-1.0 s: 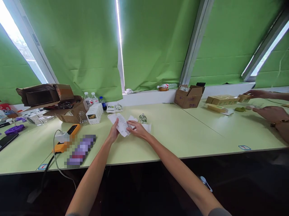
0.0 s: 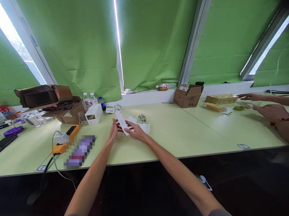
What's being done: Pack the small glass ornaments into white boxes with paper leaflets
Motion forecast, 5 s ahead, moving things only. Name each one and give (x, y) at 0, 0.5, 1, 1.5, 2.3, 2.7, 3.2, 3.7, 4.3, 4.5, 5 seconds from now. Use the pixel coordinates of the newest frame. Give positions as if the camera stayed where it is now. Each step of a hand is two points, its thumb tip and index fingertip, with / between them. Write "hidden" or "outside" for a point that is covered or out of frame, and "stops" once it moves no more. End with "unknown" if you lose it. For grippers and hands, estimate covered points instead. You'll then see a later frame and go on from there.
small white printed box: (122, 123) (123, 120) (126, 120) (127, 122) (128, 122) (126, 122) (128, 122) stops
left hand: (116, 119)/(123, 120) (120, 121)/(119, 119) (122, 123)/(119, 117) (121, 122)/(122, 117) (123, 129)/(123, 117) (124, 127)/(121, 117) (125, 128)/(123, 118) (126, 127)/(124, 118) (122, 123)/(125, 121) (118, 122)/(125, 121) (123, 123)/(124, 120)
right hand: (126, 130)/(124, 121) (130, 124)/(130, 117) (132, 121)/(132, 115) (133, 125)/(130, 116) (132, 133)/(131, 116) (132, 134)/(129, 117) (131, 130)/(130, 116) (132, 125)/(129, 118) (134, 119)/(130, 118) (131, 123)/(129, 119) (132, 129)/(130, 119)

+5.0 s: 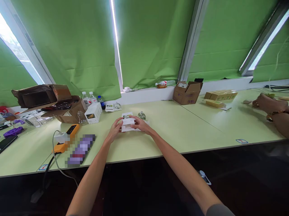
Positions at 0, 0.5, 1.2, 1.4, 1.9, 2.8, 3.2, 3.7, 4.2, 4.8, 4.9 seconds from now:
left hand: (122, 121)/(124, 118) (124, 125)/(126, 119) (122, 122)/(123, 118) (123, 123)/(123, 118) (125, 125)/(124, 118) (126, 126)/(124, 119) (125, 125)/(124, 119) (126, 126)/(124, 119) (125, 126)/(124, 119) (125, 129)/(124, 118) (125, 129)/(124, 118)

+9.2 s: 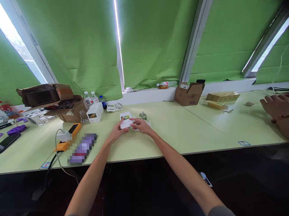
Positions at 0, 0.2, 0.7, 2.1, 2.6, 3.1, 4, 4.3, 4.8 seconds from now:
left hand: (128, 128)/(125, 119) (128, 128)/(125, 119) (128, 128)/(125, 119) (125, 124)/(125, 120) (126, 124)/(126, 122) (125, 124)/(124, 122) (125, 124)/(125, 123) (126, 124)/(125, 123) (118, 121)/(117, 121)
right hand: (131, 126)/(129, 120) (131, 125)/(129, 120) (131, 125)/(129, 120) (130, 126)/(131, 120) (130, 128)/(131, 121) (131, 127)/(128, 126) (132, 122)/(130, 120) (132, 123)/(131, 121) (133, 124)/(132, 123)

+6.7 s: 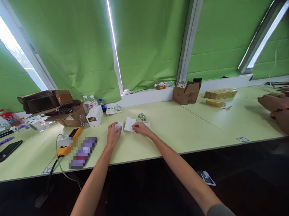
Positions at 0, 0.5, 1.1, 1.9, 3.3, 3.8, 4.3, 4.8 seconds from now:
flat white die-cut card: (136, 125) (136, 126) (134, 125) (125, 123) (127, 121) stops
left hand: (121, 128)/(119, 124) (129, 134)/(129, 127) (124, 129)/(126, 127) (111, 126)/(111, 121) (126, 129)/(116, 119) (127, 130)/(116, 119) (127, 131)/(116, 119) (126, 130)/(112, 118)
right hand: (133, 129)/(132, 129) (132, 129)/(132, 129) (134, 126)/(133, 126) (134, 124)/(134, 122) (137, 119)/(137, 120) stops

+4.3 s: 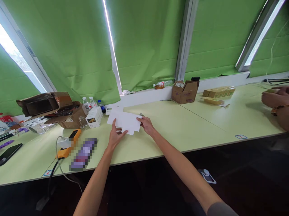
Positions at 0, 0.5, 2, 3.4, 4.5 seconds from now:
flat white die-cut card: (125, 121) (125, 120) (123, 123) (125, 123) (130, 128)
left hand: (127, 131)/(115, 120) (126, 130)/(111, 119) (121, 126)/(121, 125) (122, 131)/(122, 128) (123, 133)/(124, 131)
right hand: (136, 118)/(137, 119) (137, 118)/(137, 118) (132, 126)/(130, 125) (133, 134)/(130, 128) (136, 119)/(135, 122)

